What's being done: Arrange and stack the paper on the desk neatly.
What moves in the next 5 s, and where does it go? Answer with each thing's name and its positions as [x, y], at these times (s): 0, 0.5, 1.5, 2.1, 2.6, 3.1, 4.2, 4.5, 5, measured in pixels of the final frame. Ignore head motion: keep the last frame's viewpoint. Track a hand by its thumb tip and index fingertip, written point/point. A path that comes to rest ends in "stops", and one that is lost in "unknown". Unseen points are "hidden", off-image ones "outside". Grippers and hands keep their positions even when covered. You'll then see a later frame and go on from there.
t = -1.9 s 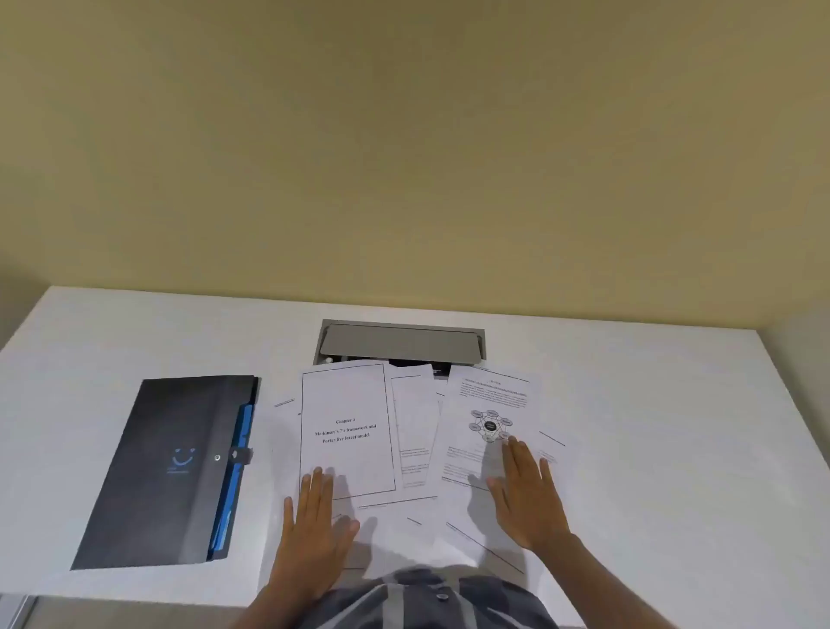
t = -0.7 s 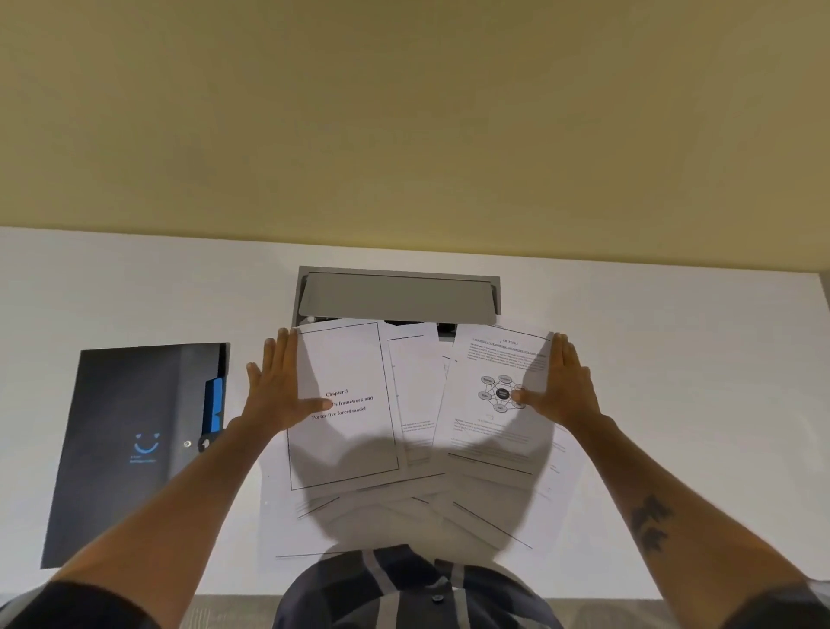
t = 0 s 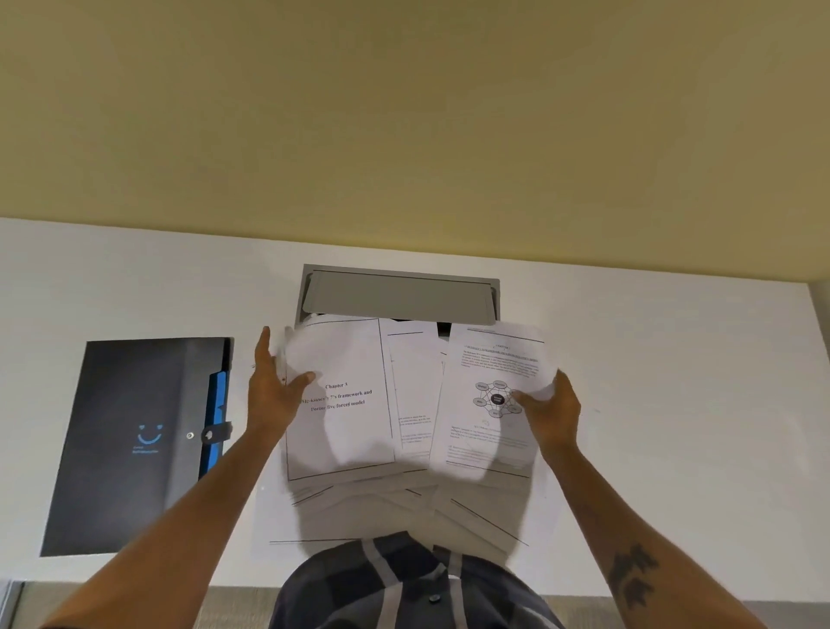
paper stack with circle diagram page: [492, 399] [483, 436] [362, 501] [344, 520] [362, 520] [368, 509] [380, 527] [352, 521] [333, 523]
chapter title sheet: [338, 397] [347, 464] hidden hidden hidden hidden hidden hidden hidden
sheet with text paragraphs: hidden [538, 494] [538, 494] [521, 489] [525, 501] [551, 511] hidden hidden hidden
sheet with heading and bullet list: hidden [396, 378] [396, 378] [396, 378] [396, 378] [396, 378] [396, 378] [396, 378] [400, 396]
left hand: [316, 374]/[268, 330] [302, 429]/[299, 418] [311, 471]/[307, 467] [288, 496]/[284, 489] [306, 504]/[299, 497] [313, 491]/[307, 479] [318, 491]/[316, 487] [287, 507]/[285, 495] [268, 504]/[266, 498]
right hand: [513, 398]/[535, 389] [515, 425]/[521, 412] [395, 467]/[398, 427] [538, 480]/[592, 425] [540, 484]/[573, 434] [565, 475]/[571, 457] [411, 487]/[397, 471] [418, 449]/[453, 431] [412, 474]/[454, 438]

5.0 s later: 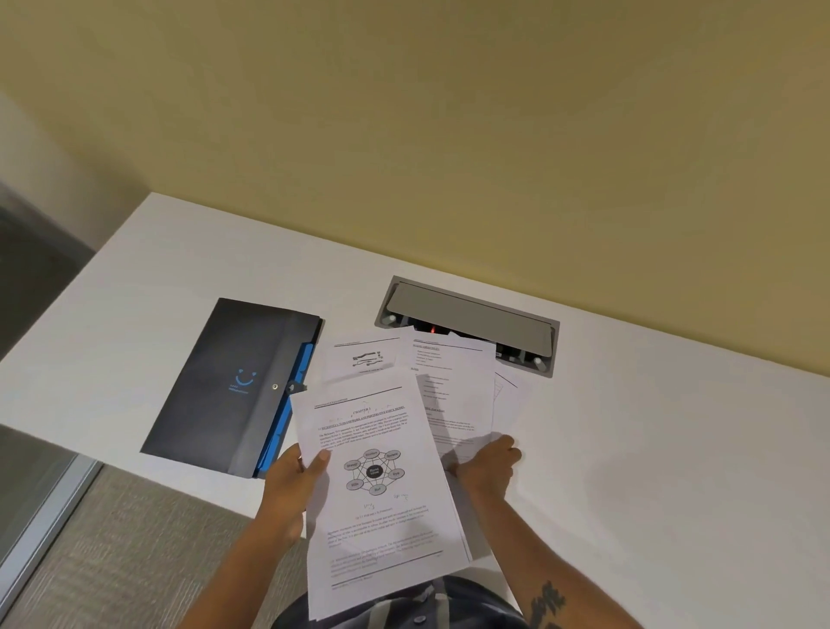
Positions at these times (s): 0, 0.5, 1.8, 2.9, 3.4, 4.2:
paper stack with circle diagram page: [377, 484] [379, 477] [392, 486] [352, 500] [362, 485] [384, 476]
sheet with printed table: [510, 399] [510, 399] [510, 399] [460, 409] [482, 419] [491, 457]
left hand: [330, 449]/[329, 445] [331, 445]/[329, 437] [343, 449]/[343, 443] [293, 479]/[296, 475] [303, 463]/[308, 459] [334, 442]/[338, 430]
right hand: [451, 470]/[495, 449] [460, 451]/[481, 446] [459, 504]/[448, 496] [475, 429]/[513, 380] [510, 438]/[519, 443] [498, 422]/[494, 411]

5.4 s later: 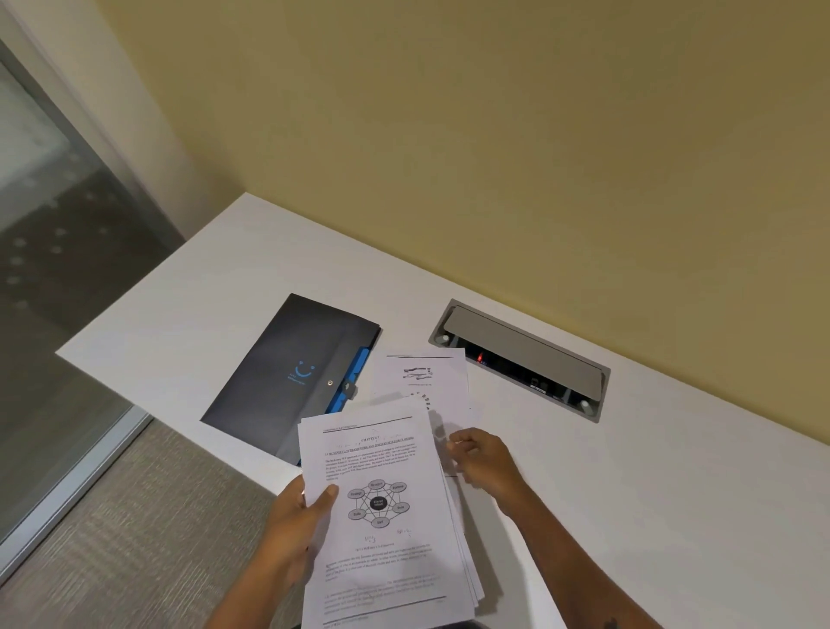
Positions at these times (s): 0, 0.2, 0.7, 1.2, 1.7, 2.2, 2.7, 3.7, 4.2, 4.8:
paper stack with circle diagram page: [381, 512] [372, 509] [357, 494] [360, 487] [373, 485] [385, 475] [397, 469] [345, 470] [338, 473] [365, 466]
sheet with sunburst illustration: [423, 393] [423, 393] [414, 387] [419, 390] [452, 417] [487, 443] [488, 461] hidden hidden hidden
sheet with dark shape clusters: hidden hidden hidden hidden hidden hidden hidden [428, 436] [422, 433] [453, 450]
left hand: [336, 490]/[338, 476] [323, 492]/[325, 477] [311, 479]/[312, 466] [317, 467]/[317, 455] [327, 464]/[328, 451] [340, 452]/[342, 437] [355, 438]/[363, 428] [292, 455]/[300, 443] [284, 458]/[289, 447] [315, 448]/[320, 435]
right hand: [448, 444]/[447, 443] [453, 422]/[460, 409] [433, 378]/[444, 363] [444, 395]/[457, 363] [482, 411]/[510, 375] [532, 411]/[531, 402] [481, 401]/[474, 395] [430, 450]/[473, 402] [422, 453]/[457, 397] [479, 450]/[484, 454]

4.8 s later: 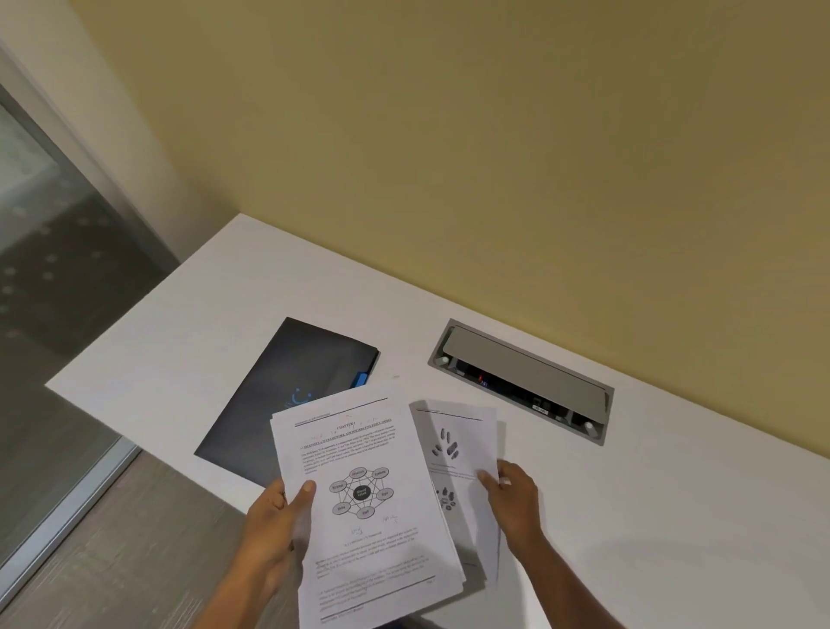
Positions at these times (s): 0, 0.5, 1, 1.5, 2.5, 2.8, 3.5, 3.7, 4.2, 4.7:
paper stack with circle diagram page: [366, 503] [425, 486] [437, 522] [443, 533] [503, 479] [502, 483] [506, 474] [506, 471] [505, 488] [514, 480]
sheet with dark shape clusters: [456, 480] [506, 482] hidden hidden hidden hidden hidden hidden hidden hidden
left hand: [313, 485]/[319, 471] [379, 452]/[386, 434] [388, 481]/[385, 467] [390, 500]/[391, 489] [453, 473]/[452, 440] [456, 477]/[455, 449] [455, 447]/[463, 422] [456, 447]/[464, 426] [458, 442]/[460, 414] [471, 438]/[474, 418]
right hand: [483, 479]/[488, 485] [505, 447]/[495, 444] [501, 485]/[487, 479] [502, 500]/[483, 503] [536, 502]/[547, 481] [531, 503]/[537, 490] [536, 481]/[556, 506] [538, 481]/[544, 470] [546, 469]/[550, 450] [550, 460]/[558, 449]

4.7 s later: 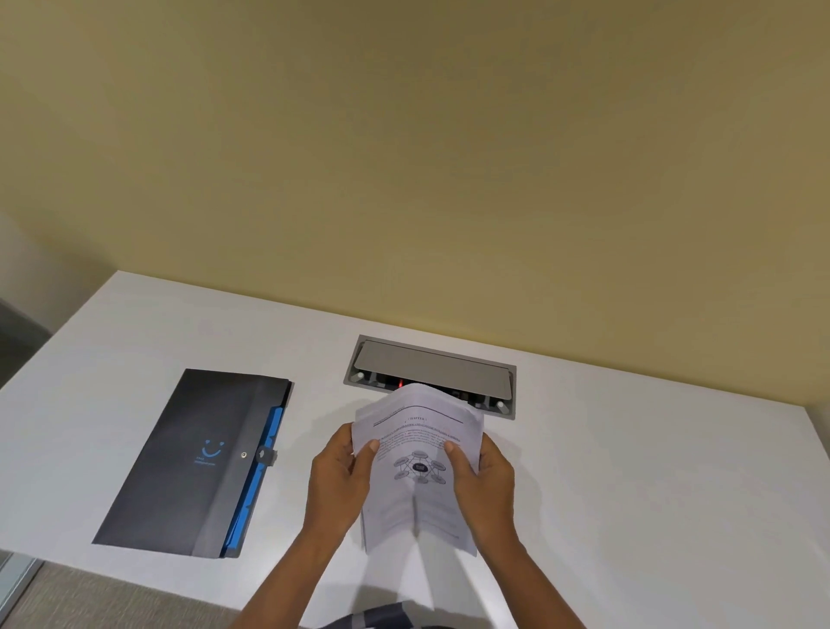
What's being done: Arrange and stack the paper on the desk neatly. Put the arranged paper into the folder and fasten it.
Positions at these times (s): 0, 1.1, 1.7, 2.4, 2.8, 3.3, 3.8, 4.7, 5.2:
black folder with blue smiley: [202, 458] [202, 458] [202, 458] [196, 448] [256, 458] [358, 466] [365, 463] [386, 481] [378, 490]
paper stack with circle diagram page: [419, 469] [408, 493] [445, 535] [455, 526] [459, 477] [442, 454] [424, 471] [396, 488] [421, 495]
left hand: [374, 442]/[372, 421] [357, 474]/[357, 459] [243, 525]/[211, 489] [229, 495]/[228, 447] [256, 486]/[269, 440] [349, 494]/[356, 446] [392, 484]/[379, 445] [381, 501]/[376, 458] [409, 522]/[412, 484]
right hand: [450, 443]/[453, 430] [433, 489]/[436, 476] [467, 534]/[469, 534] [478, 532]/[478, 532] [488, 475]/[490, 472] [468, 443]/[461, 445] [441, 443]/[443, 437] [398, 458]/[405, 455] [435, 474]/[439, 461]

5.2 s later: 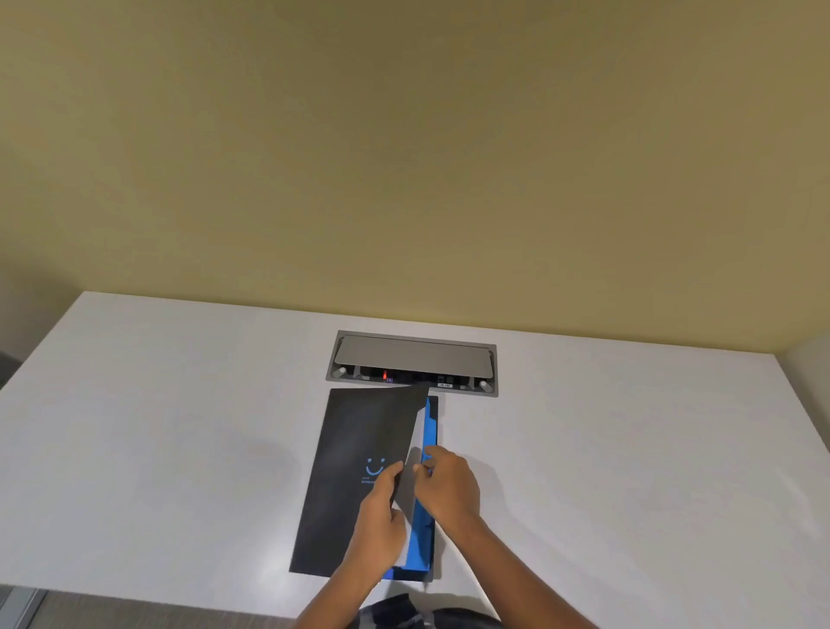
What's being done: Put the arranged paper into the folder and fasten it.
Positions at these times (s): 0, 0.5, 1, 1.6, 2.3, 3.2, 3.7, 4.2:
black folder with blue smiley: [367, 480] [366, 478] [364, 478] [365, 478] [365, 477] [274, 465] [255, 393] [263, 365]
left hand: [400, 507]/[400, 470] [399, 533]/[386, 480] [375, 538]/[360, 485] [371, 543]/[360, 491] [300, 498]/[301, 472] [213, 477]/[222, 476] [199, 397]/[209, 403] [212, 364]/[211, 367]
right hand: [421, 458]/[424, 445] [442, 492]/[441, 485] [415, 478]/[415, 471] [409, 472]/[418, 470] [422, 481]/[436, 474] [331, 477]/[326, 462] [294, 405]/[300, 394] [294, 382]/[315, 364]

